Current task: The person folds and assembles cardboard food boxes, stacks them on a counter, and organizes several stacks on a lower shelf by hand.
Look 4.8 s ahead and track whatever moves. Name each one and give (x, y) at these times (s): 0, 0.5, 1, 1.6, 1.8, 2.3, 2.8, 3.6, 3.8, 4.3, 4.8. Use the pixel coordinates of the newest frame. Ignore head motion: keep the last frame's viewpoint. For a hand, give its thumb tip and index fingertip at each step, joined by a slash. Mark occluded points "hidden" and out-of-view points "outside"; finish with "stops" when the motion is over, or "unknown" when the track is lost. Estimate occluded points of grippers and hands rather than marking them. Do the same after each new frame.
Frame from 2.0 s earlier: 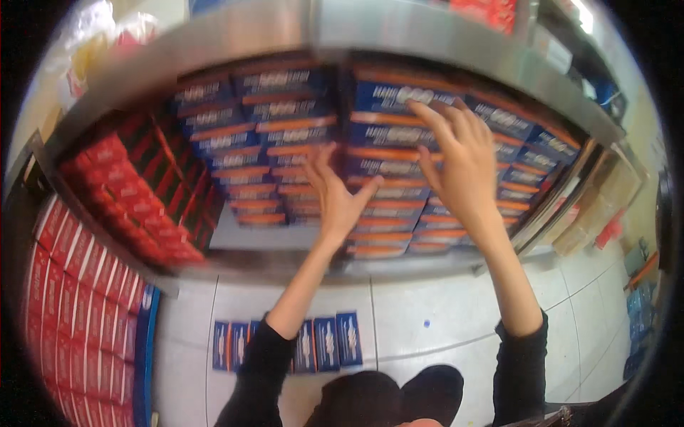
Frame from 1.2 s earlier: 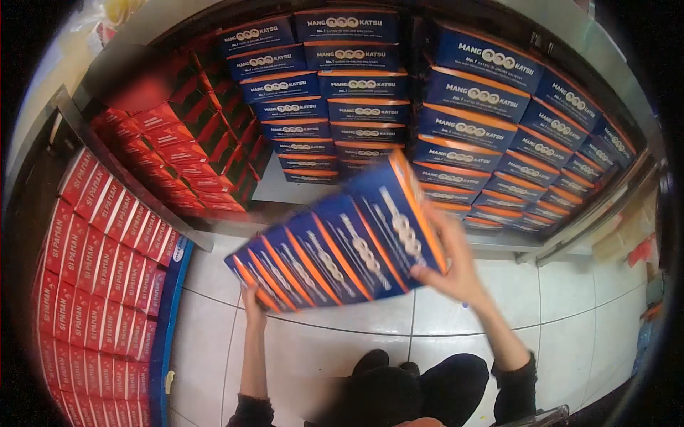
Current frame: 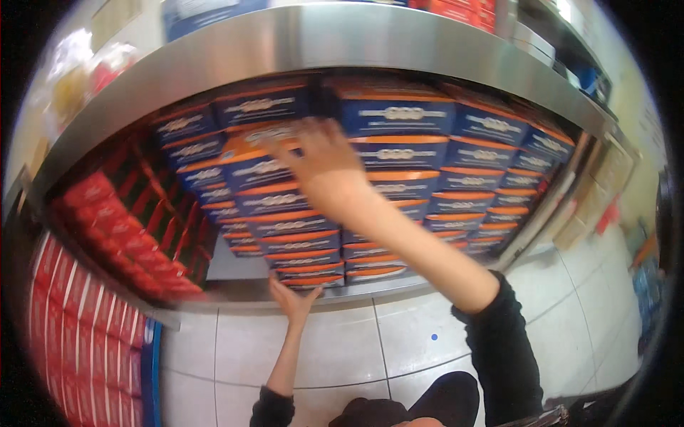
stack of blue Mang Katsu boxes: hidden outside outside outside outside outside (565, 45) (318, 372) (322, 369) (336, 363) (222, 239)
left hand: (318, 287)/(273, 275) (366, 308)/(346, 282) (405, 16)/(356, 1) (378, 14)/(341, 36) (374, 23)/(342, 45) outside/(310, 10) unknown
right hand: (305, 166)/(271, 141) (418, 354)/(393, 341) unknown

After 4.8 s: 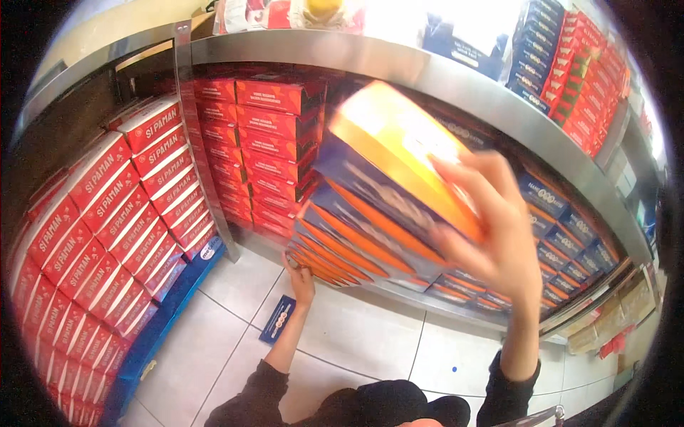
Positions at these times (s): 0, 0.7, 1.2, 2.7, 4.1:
stack of blue Mang Katsu boxes: (369, 208) (376, 183) (377, 182) (375, 203) hidden
single blue Mang Katsu box: (278, 319) (278, 319) hidden (391, 131) hidden
left hand: (307, 267)/(285, 253) (343, 251)/(319, 241) (368, 194)/(343, 165) (374, 111)/(330, 109) (574, 174)/(572, 174)
right hand: (447, 234)/(451, 176) (409, 134)/(406, 104) (439, 130)/(439, 119) (423, 371)/(431, 352) unknown

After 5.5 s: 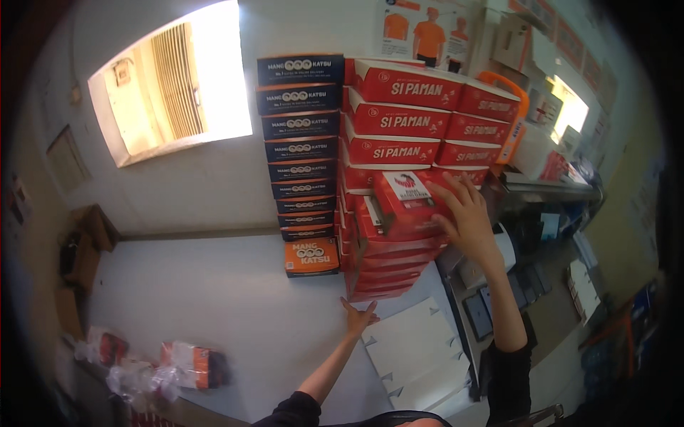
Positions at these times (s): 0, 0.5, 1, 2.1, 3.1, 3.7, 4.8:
short stack of red chicken-logo boxes: (393, 237) (391, 248) (210, 233) (240, 196) stops
tall stack of red Si Paman boxes: (393, 144) (393, 144) (393, 144) (393, 144) (375, 181) (366, 181) (385, 163)
left hand: (379, 304)/(341, 301) (371, 305)/(341, 304) (237, 294)/(217, 293) (136, 347)/(142, 326) (361, 264)/(332, 272) (359, 270)/(333, 271) (471, 156)/(476, 133)
right hand: (438, 223)/(434, 192) (435, 257)/(429, 218) (218, 225)/(202, 186) (294, 312)/(272, 291) (409, 89)/(403, 64) (397, 92)/(393, 66) (457, 96)/(456, 78)

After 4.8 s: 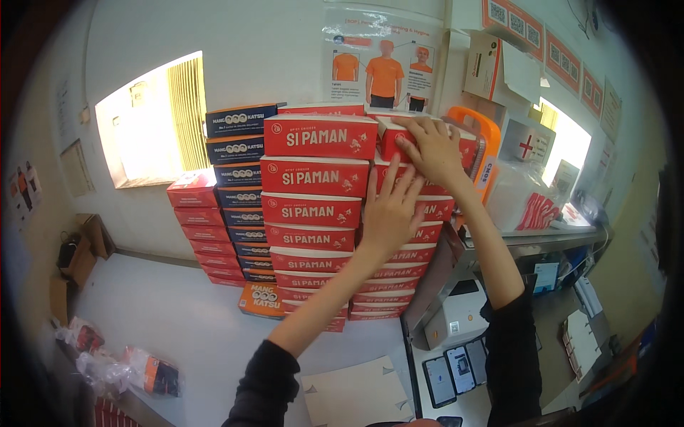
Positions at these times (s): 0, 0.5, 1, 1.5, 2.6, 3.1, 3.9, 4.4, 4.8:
tall stack of red Si Paman boxes: (312, 219) (323, 236) (319, 235) (311, 250) (420, 251) (398, 271) stops
tall stack of red Si Paman boxes: (321, 109) (321, 109) (321, 109) (321, 109) (321, 109) (321, 109) (321, 109) (328, 204) (326, 201)
flat white unfolded box sheet: (356, 393) (356, 393) (356, 393) (356, 393) (356, 393) (360, 419) (247, 404) stops
left hand: (419, 211)/(423, 184) (296, 317)/(281, 321) (311, 322)/(287, 323) (310, 333)/(285, 328) (386, 345)/(353, 342) (359, 398)/(343, 370) (301, 327)/(292, 316) (330, 285)/(303, 293) (331, 286)/(304, 288)
right hand: (402, 141)/(403, 120) (408, 145)/(410, 117) (345, 154)/(344, 120) (340, 179)/(338, 141) (495, 194)/(491, 157) (508, 188)/(512, 143) (327, 145)/(311, 108) (353, 124)/(343, 94) (343, 122)/(333, 99)

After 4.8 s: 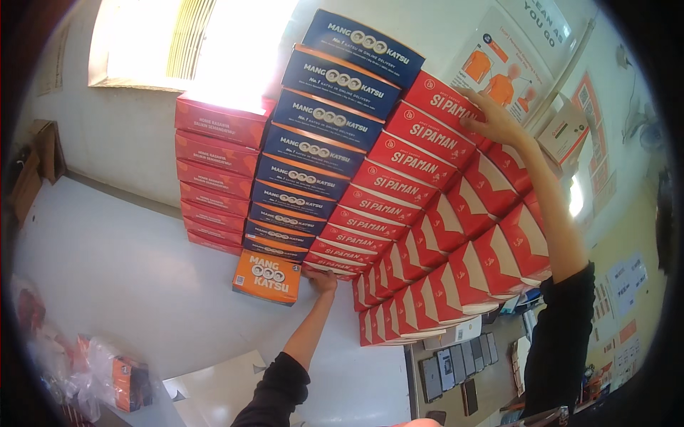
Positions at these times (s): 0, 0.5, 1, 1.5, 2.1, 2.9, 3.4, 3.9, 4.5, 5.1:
tall stack of red Si Paman boxes: (390, 187) (396, 193) (398, 202) (411, 241) (485, 376) (483, 297) (473, 304) (463, 311) (500, 324) (469, 328)
left hand: (330, 268)/(298, 265) (322, 276)/(297, 265) (308, 285)/(293, 266) (301, 316)/(292, 295) (332, 394)/(308, 365) (385, 365)/(365, 356) (377, 389)/(348, 385) (385, 380)/(353, 373) outside/(416, 403) unknown
right hand: (463, 122)/(458, 93) (463, 124)/(466, 97) (481, 129)/(482, 109) (518, 167)/(527, 152) (600, 380)/(614, 333) (581, 281)/(583, 258) unknown

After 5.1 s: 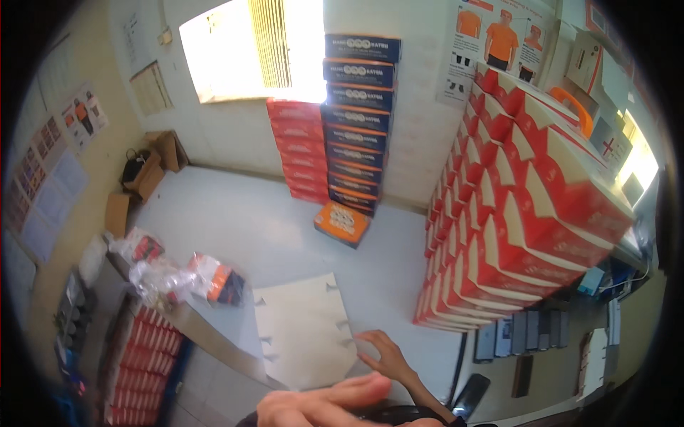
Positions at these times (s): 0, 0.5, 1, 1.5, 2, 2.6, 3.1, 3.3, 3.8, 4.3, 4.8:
flat white unfolded box sheet: (305, 331) (305, 331) (305, 331) (305, 331) (305, 331) (335, 329) outside outside (550, 420) (569, 364) (575, 369)
left hand: outside/(297, 423) (290, 149)/(276, 130) (303, 115)/(292, 98) (297, 117)/(288, 101) (304, 272)/(290, 243) (287, 318)/(283, 309) outside outside outside outside (556, 412)/(551, 410)
right hand: (366, 351)/(364, 333) (393, 206)/(395, 205) (390, 200)/(386, 196) (386, 199)/(382, 195) (391, 274)/(390, 270) (379, 378)/(388, 366) outside outside outside (553, 399)/(550, 403) (585, 393)/(584, 393)

